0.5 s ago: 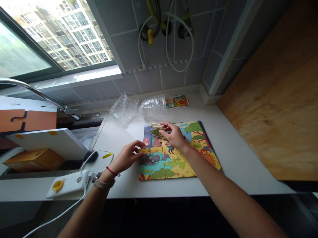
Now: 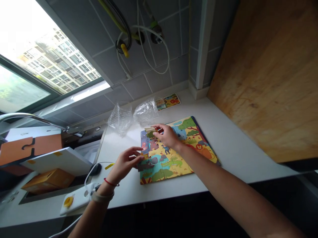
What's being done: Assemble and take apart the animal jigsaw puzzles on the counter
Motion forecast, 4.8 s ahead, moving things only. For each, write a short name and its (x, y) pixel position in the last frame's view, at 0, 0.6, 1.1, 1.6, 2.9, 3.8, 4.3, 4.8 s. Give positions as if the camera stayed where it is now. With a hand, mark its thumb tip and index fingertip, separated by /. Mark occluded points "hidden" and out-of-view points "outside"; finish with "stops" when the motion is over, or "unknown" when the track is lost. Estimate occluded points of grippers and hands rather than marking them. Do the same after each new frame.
stack of jigsaw pieces: (152, 133) (151, 133) (151, 134) (151, 133) (155, 130) (156, 130) (150, 141) (158, 129)
hippo jigsaw section: (152, 168) (151, 169) (154, 170) (153, 165) (150, 158) (154, 152) (149, 140) hidden
left hand: (144, 156)/(144, 150) (148, 180)/(144, 169) (157, 180)/(152, 177) (156, 167)/(149, 160) (155, 164)/(153, 152) (153, 151)/(149, 148) (148, 142)/(141, 136) (178, 196)/(171, 153)
right hand: (153, 133)/(150, 127) (153, 133)/(150, 128) (153, 134)/(149, 128) (153, 134)/(149, 129) (153, 128)/(155, 124) (153, 129)/(155, 124) (145, 138)/(145, 133) (158, 122)/(158, 122)

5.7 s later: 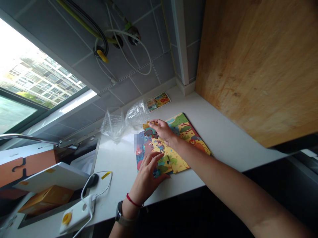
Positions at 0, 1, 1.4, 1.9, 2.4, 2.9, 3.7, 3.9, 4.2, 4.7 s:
stack of jigsaw pieces: (150, 130) (150, 129) (150, 130) (150, 130) (151, 130) (152, 127) (154, 125) (154, 125) (156, 122) (156, 121)
yellow jigsaw section with zebra and grass: (164, 163) (160, 158) (160, 156) (157, 151) (154, 150) (156, 145) (152, 140) (151, 139) (147, 135) (153, 135)
left hand: (167, 173)/(165, 154) (161, 163)/(162, 154) (162, 163)/(160, 150) (153, 155)/(158, 149) (151, 152)/(155, 147) (154, 150)/(158, 140) (151, 143)/(154, 137) (151, 142)/(154, 137) (148, 137)/(150, 134) (149, 137)/(154, 129)
right hand: (147, 123)/(149, 123) (146, 123)/(149, 124) (146, 123)/(149, 123) (146, 122)/(150, 123) (148, 122)/(150, 123) (150, 119)/(152, 121) (152, 117)/(154, 118) (153, 117)/(154, 117) (157, 114)/(158, 115) (156, 114)/(158, 115)

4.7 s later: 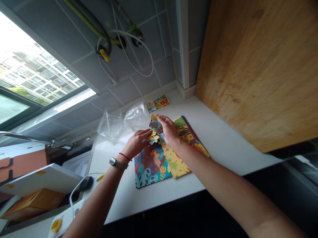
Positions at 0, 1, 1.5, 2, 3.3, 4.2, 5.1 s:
stack of jigsaw pieces: (156, 124) (154, 127) (155, 126) (149, 132) (143, 137) (173, 112) (180, 107)
yellow jigsaw section with zebra and grass: (153, 138) (139, 129) (151, 140) (148, 136) hidden hidden hidden
elephant and tree jigsaw section: (181, 126) (181, 126) (181, 126) (181, 126) (181, 126) (181, 126) (176, 131)
left hand: (148, 139)/(154, 131) (139, 133)/(140, 126) (144, 143)/(152, 130) (141, 144)/(140, 127) (131, 135)/(140, 128) (134, 129)/(147, 132) (161, 124)/(164, 124)
right hand: (157, 116)/(158, 117) (151, 123)/(154, 119) (150, 125)/(151, 121) (146, 130)/(148, 123) (142, 143)/(142, 133) (170, 113)/(174, 108) (177, 107)/(180, 104)

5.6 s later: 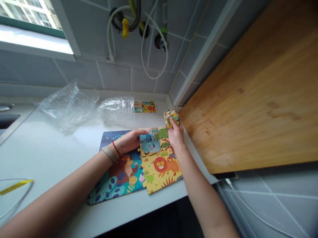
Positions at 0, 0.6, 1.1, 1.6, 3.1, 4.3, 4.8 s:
stack of jigsaw pieces: (171, 119) (169, 118) (163, 122) (155, 129) (149, 134) (150, 132) (146, 134)
elephant and tree jigsaw section: (154, 141) (157, 140) (147, 133) (146, 135) (144, 127) (144, 134) hidden
left hand: (151, 133)/(158, 130) (157, 140)/(155, 132) (145, 130)/(145, 126) (144, 130)/(143, 125) (146, 128)/(145, 122) (144, 126)/(146, 127) (136, 120)/(142, 121)
right hand: (171, 118)/(173, 116) (169, 118)/(172, 116) (162, 122)/(163, 117) (152, 134)/(155, 120) (144, 143)/(146, 130) (145, 139)/(147, 126) (142, 141)/(143, 126)

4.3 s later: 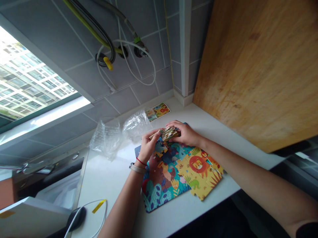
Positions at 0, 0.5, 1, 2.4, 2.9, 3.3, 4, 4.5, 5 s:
stack of jigsaw pieces: (170, 134) (167, 137) (169, 136) (167, 137) (169, 137) (170, 139) (182, 116) (186, 115) (186, 116)
yellow lion jigsaw section: (200, 171) (200, 171) (200, 171) (200, 171) (200, 171) (200, 171) (200, 171) (206, 166) (185, 150)
left hand: (161, 132)/(164, 131) (152, 130)/(159, 127) (155, 128)/(159, 124) (157, 128)/(159, 130) (163, 133)/(162, 126) (158, 133)/(163, 126) (192, 166)/(180, 144) (218, 186)/(217, 161) (192, 166)/(195, 151)
right hand: (168, 142)/(165, 130) (167, 146)/(162, 132) (167, 144)/(168, 133) (167, 146)/(162, 131) (167, 148)/(164, 132) (169, 150)/(163, 133) (176, 118)/(182, 111) (180, 114)/(185, 112) (180, 115)/(184, 113)

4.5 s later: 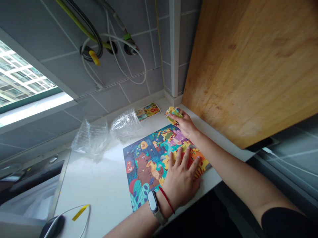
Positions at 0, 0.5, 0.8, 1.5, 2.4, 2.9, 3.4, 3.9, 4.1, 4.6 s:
stack of jigsaw pieces: (174, 115) (174, 115) (171, 117) (168, 120) (159, 134) (159, 133) (161, 133) (162, 133) (162, 133) (159, 132)
yellow lion jigsaw section: (191, 163) (173, 148) (166, 152) (163, 154) (148, 167) stops
left hand: (202, 180)/(201, 158) (179, 164)/(182, 149) (167, 171)/(173, 150) (160, 135)/(157, 125) (152, 129)/(156, 125) (139, 127)/(147, 125) (169, 147)/(156, 123) (165, 142)/(156, 124) (166, 142)/(156, 124) (162, 138)/(154, 129)
right hand: (168, 114)/(173, 112) (169, 115)/(173, 112) (166, 118)/(169, 115) (163, 121)/(166, 117) (156, 142)/(155, 129) (157, 140)/(158, 127) (160, 140)/(159, 128) (166, 139)/(161, 127) (166, 139)/(160, 126) (163, 138)/(160, 120)

